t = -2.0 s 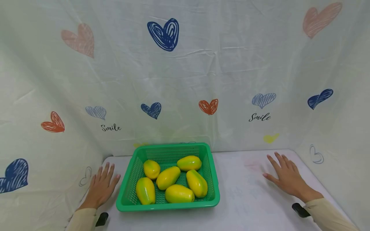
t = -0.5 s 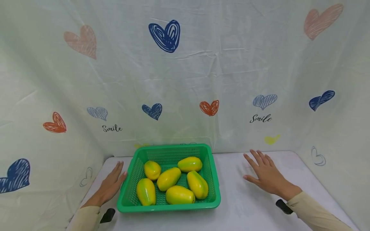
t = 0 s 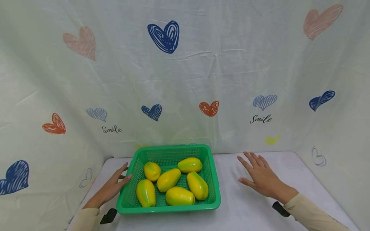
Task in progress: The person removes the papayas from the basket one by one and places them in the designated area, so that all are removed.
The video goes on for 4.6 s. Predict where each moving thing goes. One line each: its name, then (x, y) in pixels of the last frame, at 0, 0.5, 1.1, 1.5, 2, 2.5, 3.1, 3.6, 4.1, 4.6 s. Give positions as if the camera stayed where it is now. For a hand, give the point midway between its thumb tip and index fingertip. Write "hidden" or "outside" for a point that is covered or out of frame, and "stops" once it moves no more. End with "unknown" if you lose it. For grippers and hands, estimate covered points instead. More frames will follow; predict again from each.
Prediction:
right hand: (238, 171) (229, 172) (217, 172) (208, 177) (199, 183) (195, 187) (194, 190) stops

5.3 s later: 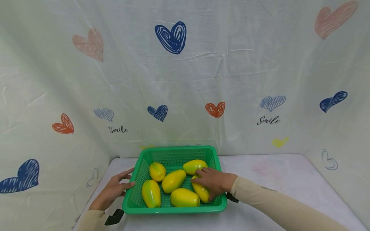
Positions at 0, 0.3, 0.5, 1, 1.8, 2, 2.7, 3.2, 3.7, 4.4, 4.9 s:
yellow-green papaya: (202, 189) (203, 190) (204, 191) (203, 183) (228, 167) (236, 166) (247, 169) (249, 171) (248, 173) stops
right hand: (199, 195) (199, 196) (200, 196) (199, 185) (224, 170) (232, 170) (243, 172) (244, 174) (243, 177) stops

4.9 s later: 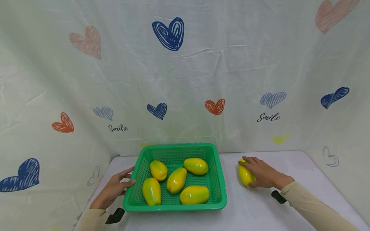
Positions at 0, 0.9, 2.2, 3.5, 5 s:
right hand: (242, 177) (243, 176) (214, 175) (196, 199) (196, 199)

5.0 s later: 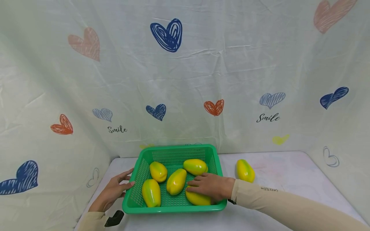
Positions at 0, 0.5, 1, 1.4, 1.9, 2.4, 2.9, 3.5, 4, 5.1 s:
yellow-green papaya: (199, 196) (201, 193) (204, 184) (210, 178) (225, 170) (241, 168) (254, 168) (263, 169) (265, 171) (264, 174)
right hand: (196, 200) (197, 197) (202, 187) (206, 181) (223, 173) (241, 171) (254, 171) (262, 171) (265, 173) (263, 176)

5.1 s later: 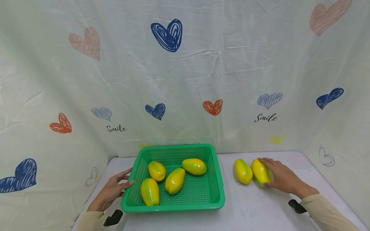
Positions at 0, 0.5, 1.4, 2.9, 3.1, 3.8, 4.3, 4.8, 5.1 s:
yellow-green papaya: (261, 173) (261, 173) (262, 172) (285, 177) stops
right hand: (260, 176) (260, 176) (261, 175) (256, 167) (254, 166) (237, 163) (224, 161) (210, 165) (204, 167)

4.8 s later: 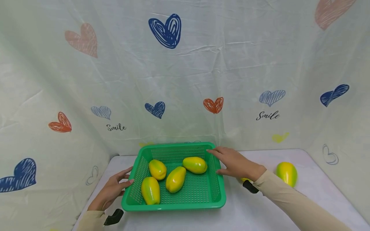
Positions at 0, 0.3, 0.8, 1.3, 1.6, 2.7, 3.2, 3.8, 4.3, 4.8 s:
yellow-green papaya: (195, 165) (195, 165) (195, 165) (196, 166) (195, 166) (202, 174) (202, 177) (201, 165) (232, 149) (258, 156)
right hand: (211, 164) (205, 166) (197, 167) (193, 170) (194, 171) (201, 176) (199, 181) (198, 167) (232, 151) (258, 158)

